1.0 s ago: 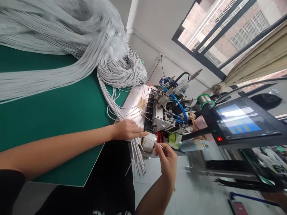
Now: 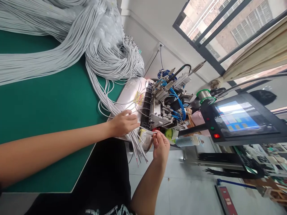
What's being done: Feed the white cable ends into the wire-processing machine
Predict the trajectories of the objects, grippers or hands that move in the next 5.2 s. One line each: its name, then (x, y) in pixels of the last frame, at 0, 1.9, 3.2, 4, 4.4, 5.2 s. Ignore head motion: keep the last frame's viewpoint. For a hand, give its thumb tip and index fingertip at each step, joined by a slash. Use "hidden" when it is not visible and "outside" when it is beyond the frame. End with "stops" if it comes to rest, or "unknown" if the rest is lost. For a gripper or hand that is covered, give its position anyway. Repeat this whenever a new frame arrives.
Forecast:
left hand: (137, 124)/(138, 125) (131, 121)/(138, 123) (135, 122)/(138, 123) (135, 123)/(142, 125) (130, 123)/(140, 123) (128, 123)/(139, 123)
right hand: (158, 132)/(154, 130) (157, 135)/(153, 138) (157, 130)/(154, 132) (155, 127)/(154, 129) (153, 126)/(153, 130) (153, 127)/(153, 131)

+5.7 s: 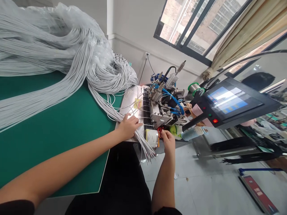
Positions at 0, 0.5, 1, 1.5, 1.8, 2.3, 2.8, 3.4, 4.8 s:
white cable: hidden (143, 150) (150, 126) (149, 126) (148, 126) (148, 125) (148, 125) (147, 118) hidden
white cable: hidden hidden hidden hidden hidden hidden hidden (150, 147) (152, 134)
left hand: (133, 128)/(141, 125) (134, 126)/(141, 124) (137, 125)/(146, 125) (140, 126)/(144, 127) (139, 125)/(145, 126) (135, 126)/(143, 125) (134, 127)/(142, 125) (135, 126)/(142, 125) (139, 131)/(142, 135)
right hand: (162, 131)/(161, 135) (146, 158)/(147, 160) (160, 128)/(159, 130) (158, 123)/(156, 127) (158, 123)/(156, 127) (156, 126)/(157, 130) (156, 126)/(156, 131) (157, 152)/(156, 156) (163, 130)/(162, 133)

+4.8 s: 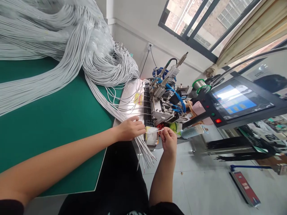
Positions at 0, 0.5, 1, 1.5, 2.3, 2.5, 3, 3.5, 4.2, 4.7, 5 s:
white cable: (152, 132) (149, 123) (148, 122) (147, 117) hidden hidden hidden hidden hidden hidden hidden
white cable: hidden hidden hidden hidden (152, 134) (153, 128) (150, 123) (148, 121) (148, 122) (147, 114) hidden
left hand: (139, 128)/(141, 132) (138, 123)/(144, 122) (137, 122)/(142, 121) (135, 123)/(142, 122) (137, 124)/(145, 125) (138, 126)/(148, 126) (138, 123)/(147, 123) (135, 123)/(143, 121) (136, 124)/(142, 122) (135, 124)/(143, 120) (136, 124)/(142, 123)
right hand: (165, 128)/(163, 131) (159, 124)/(157, 127) (156, 122)/(157, 127) (161, 130)/(160, 136) (161, 139)/(161, 143) (163, 127)/(162, 132) (160, 122)/(159, 126) (156, 122)/(157, 127) (156, 123)/(157, 127) (163, 140)/(162, 145) (160, 153)/(161, 156)

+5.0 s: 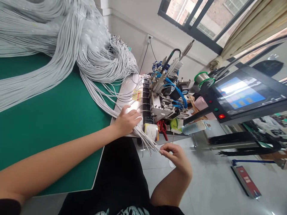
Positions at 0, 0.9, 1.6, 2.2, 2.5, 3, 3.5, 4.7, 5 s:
bundle of white cables: (135, 128) (135, 132) (135, 129) (134, 128) (134, 128) (135, 129) (134, 136) (136, 130) (135, 129)
white cable: (152, 145) (151, 125) (148, 119) (147, 119) (147, 119) (147, 119) hidden hidden hidden
white cable: hidden hidden hidden hidden hidden (150, 139) (152, 133) (149, 121) (148, 119)
left hand: (134, 121)/(141, 120) (138, 124)/(136, 127) (133, 123)/(145, 119) (133, 123)/(142, 119) (134, 123)/(141, 119) (136, 121)/(142, 121) (144, 137)/(148, 132) (136, 122)/(145, 119) (136, 121)/(144, 117)
right hand: (160, 151)/(161, 153) (163, 125)/(163, 129) (158, 119)/(157, 122) (156, 120)/(157, 124) (157, 121)/(157, 126) (159, 143)/(159, 148) (162, 127)/(161, 129) (158, 122)/(157, 122) (157, 120)/(156, 122)

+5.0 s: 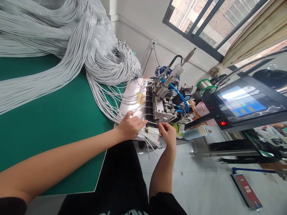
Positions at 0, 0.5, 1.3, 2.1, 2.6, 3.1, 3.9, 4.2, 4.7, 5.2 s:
white cable: (151, 123) (150, 122) (149, 114) hidden hidden hidden hidden hidden hidden hidden
white cable: hidden hidden (157, 131) (159, 133) (152, 124) (150, 121) (151, 119) (151, 119) hidden hidden
left hand: (139, 124)/(147, 121) (136, 125)/(143, 122) (136, 127)/(144, 122) (147, 135)/(149, 132) (139, 123)/(146, 122) (137, 124)/(144, 121) (137, 124)/(141, 122) (137, 124)/(140, 122) (137, 124)/(145, 121) (136, 125)/(145, 122)
right hand: (159, 124)/(158, 126) (158, 123)/(159, 127) (168, 135)/(164, 138) (174, 129)/(169, 129) (163, 125)/(160, 124) (159, 123)/(159, 127) (162, 126)/(163, 132) (166, 129)/(165, 134) (158, 146)/(157, 146) (156, 146)/(156, 149)

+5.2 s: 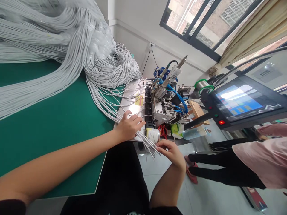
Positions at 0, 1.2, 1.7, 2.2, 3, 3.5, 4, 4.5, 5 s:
bundle of white cables: (137, 132) (136, 133) (136, 133) (138, 138) (137, 133) stops
white cable: (149, 142) (151, 136) (151, 136) (154, 134) (149, 123) (149, 123) (149, 118) hidden hidden
white cable: hidden hidden hidden hidden hidden hidden hidden (149, 138) (153, 128)
left hand: (136, 126)/(144, 123) (134, 128)/(143, 125) (137, 128)/(142, 126) (143, 132)/(149, 133) (136, 126)/(145, 122) (135, 128)/(144, 122) (135, 128)/(143, 122) (139, 126)/(147, 124) (142, 126)/(146, 125)
right hand: (156, 147)/(156, 150) (161, 140)/(161, 143) (161, 140)/(160, 142) (166, 133)/(164, 135) (158, 124)/(158, 128) (157, 124)/(158, 129) (165, 136)/(163, 139) (155, 142)/(155, 145) (164, 131)/(162, 133)

